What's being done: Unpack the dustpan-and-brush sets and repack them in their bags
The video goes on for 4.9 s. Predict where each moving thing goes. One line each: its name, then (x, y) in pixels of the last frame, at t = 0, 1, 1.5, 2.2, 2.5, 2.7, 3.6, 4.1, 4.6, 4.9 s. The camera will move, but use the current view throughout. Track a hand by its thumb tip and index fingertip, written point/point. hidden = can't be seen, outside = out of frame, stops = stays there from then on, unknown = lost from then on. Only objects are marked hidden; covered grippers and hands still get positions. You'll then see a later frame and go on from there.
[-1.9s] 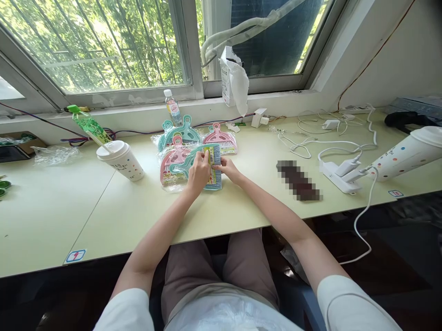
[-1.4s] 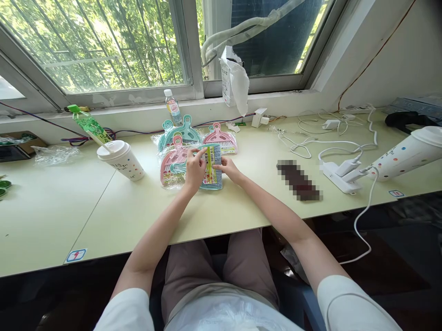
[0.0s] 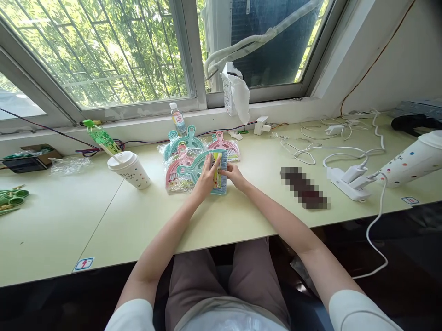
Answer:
teal dustpan: (212, 172) (213, 171) (213, 172) (212, 171) (213, 172) (213, 172) (210, 176) (210, 170) (218, 153) (218, 154)
teal hand brush: (209, 170) (210, 170) (210, 171) (209, 170) (210, 171) (211, 172) (207, 175) (207, 169) (215, 152) (215, 152)
colorful paper label card: (217, 169) (218, 169) (217, 168) (217, 169) (217, 170) (217, 170) (214, 183) (214, 161) (224, 156) (224, 158)
clear plastic bag: (198, 169) (196, 169) (196, 170) (197, 170) (198, 171) (198, 171) (194, 174) (196, 168) (210, 147) (210, 147)
left hand: (212, 173)/(220, 157) (217, 171)/(214, 156) (215, 171)/(220, 157) (212, 171)/(221, 161) (213, 170)/(221, 161) (213, 169)/(221, 161) (210, 166)/(218, 155) (215, 171)/(224, 161) (199, 156)/(189, 148) (212, 160)/(208, 154)
right hand: (217, 171)/(217, 166) (218, 171)/(217, 166) (217, 172)/(216, 169) (217, 172)/(216, 167) (216, 173)/(215, 168) (216, 173)/(215, 167) (213, 177)/(211, 172) (214, 172)/(215, 168) (227, 159)/(228, 155) (226, 159)/(227, 156)

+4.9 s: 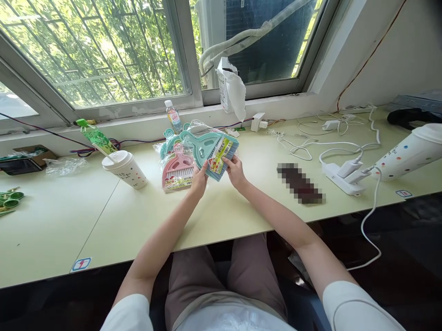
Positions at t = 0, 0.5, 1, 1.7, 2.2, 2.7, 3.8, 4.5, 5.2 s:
colorful paper label card: (220, 155) (221, 156) (222, 155) (217, 159) (223, 157) (221, 159) (213, 159) (210, 159) (218, 167)
clear plastic bag: (206, 145) (208, 146) (208, 145) (208, 148) (214, 146) (212, 148) (206, 150) (205, 152) (212, 153)
left hand: (207, 158)/(204, 152) (216, 166)/(208, 157) unknown
right hand: (222, 157)/(223, 154) (222, 157)/(224, 154) (222, 156)/(225, 154) (218, 159)/(223, 158) (224, 157)/(228, 154) (223, 161)/(226, 158) (224, 156)/(224, 157) (227, 154)/(227, 151) (231, 153)/(230, 149)

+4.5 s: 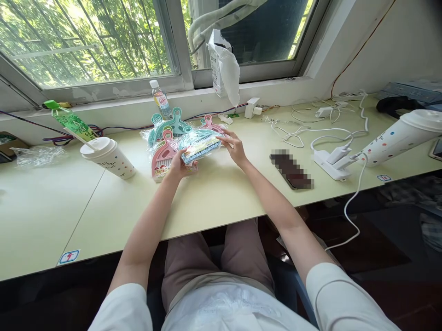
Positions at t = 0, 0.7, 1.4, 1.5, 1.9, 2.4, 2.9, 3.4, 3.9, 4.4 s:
teal dustpan: (200, 143) (207, 146) (212, 142) (211, 142) (206, 143) (212, 141) stops
teal hand brush: (198, 141) (205, 142) (211, 138) (210, 138) (205, 138) (211, 137) stops
colorful paper label card: (202, 147) (210, 155) (214, 149) (214, 149) (208, 150) (214, 146) stops
clear plastic bag: (196, 140) (204, 141) (209, 137) (209, 137) (204, 137) (210, 136) stops
left hand: (187, 149)/(189, 147) (201, 163)/(202, 153) unknown
right hand: (219, 142)/(219, 138) (223, 140)/(223, 137) (229, 140)/(227, 138) (229, 140)/(227, 138) (223, 141)/(222, 138) (224, 147)/(229, 135) (223, 148)/(229, 138) (226, 140)/(231, 135) (238, 138)/(234, 137) (226, 147)/(231, 141)

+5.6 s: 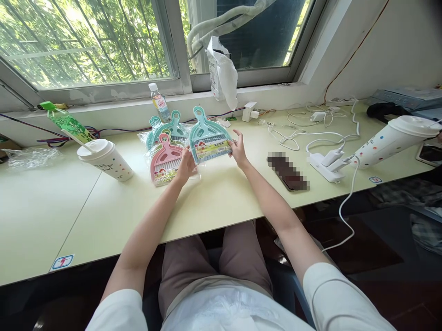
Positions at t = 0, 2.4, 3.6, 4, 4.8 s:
teal dustpan: (209, 141) (205, 155) (207, 145) (211, 157) (218, 165)
teal hand brush: (208, 136) (202, 155) (204, 143) (210, 155) (215, 162)
colorful paper label card: (212, 148) (215, 158) (216, 147) (240, 137) (274, 144)
clear plastic bag: (207, 137) (188, 155) (163, 149) (165, 154) (165, 154)
left hand: (190, 148)/(196, 145) (179, 145)/(179, 143) (196, 149)/(188, 140) (202, 157)/(199, 149) (204, 157)/(207, 154)
right hand: (227, 139)/(232, 129) (217, 153)/(215, 142) (220, 145)/(221, 139) (245, 142)/(239, 140) (209, 157)/(212, 156)

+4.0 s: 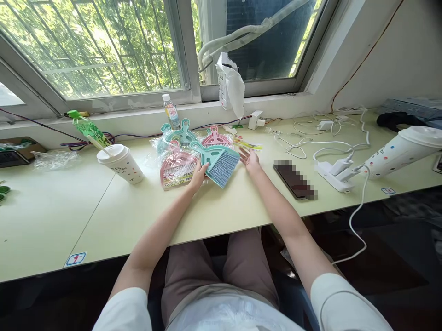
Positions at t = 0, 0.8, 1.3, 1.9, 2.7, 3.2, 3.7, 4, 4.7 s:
teal dustpan: (218, 163) (224, 171) (226, 174) (223, 177) (227, 177) (228, 182) (233, 178) stops
teal hand brush: (217, 161) (222, 167) (222, 169) (248, 166) (255, 163) (231, 174) stops
colorful paper label card: (247, 144) (281, 151) stops
left hand: (209, 163)/(207, 155) (211, 162)/(214, 160) (209, 160)/(214, 158) (209, 165)/(211, 171) (209, 168)/(211, 174) (214, 170)/(212, 179) (209, 173)/(217, 170) (210, 173)/(216, 172) (210, 170)/(218, 165)
right hand: (251, 149)/(246, 146) (216, 162)/(219, 162) (221, 156)/(220, 163) (247, 151)/(246, 154) (249, 158)/(251, 156) (226, 168)/(227, 167) (222, 171)/(224, 170) (220, 174)/(221, 173) (219, 170)/(221, 168)

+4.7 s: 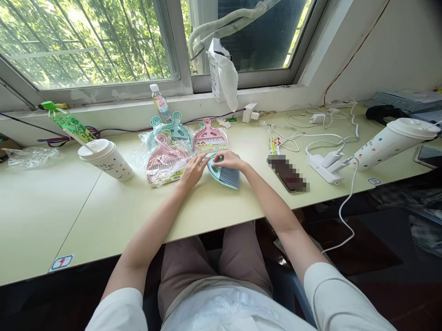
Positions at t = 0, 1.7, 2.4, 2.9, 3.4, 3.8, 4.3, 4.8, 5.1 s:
teal dustpan: (224, 171) (216, 162) (217, 163) (215, 163) (213, 161) (213, 162) (202, 148) stops
teal hand brush: (223, 169) (214, 161) (215, 162) (213, 161) (210, 157) (210, 158) (199, 146) stops
colorful paper label card: (274, 145) (247, 146) (239, 148) (237, 139) (218, 167) (217, 171) (211, 150) stops
left hand: (204, 165)/(211, 161) (209, 163)/(202, 151) (210, 163)/(203, 152) (209, 163)/(201, 151) (208, 159)/(198, 148) (212, 166)/(199, 149) (204, 158)/(183, 143) stops
right hand: (213, 165)/(215, 163) (236, 151)/(239, 144) (242, 150)/(245, 145) (239, 139)/(239, 132) (217, 167)/(214, 164) (213, 165)/(210, 160) (219, 145)/(217, 142) (215, 151)/(215, 146) (216, 151)/(214, 145)

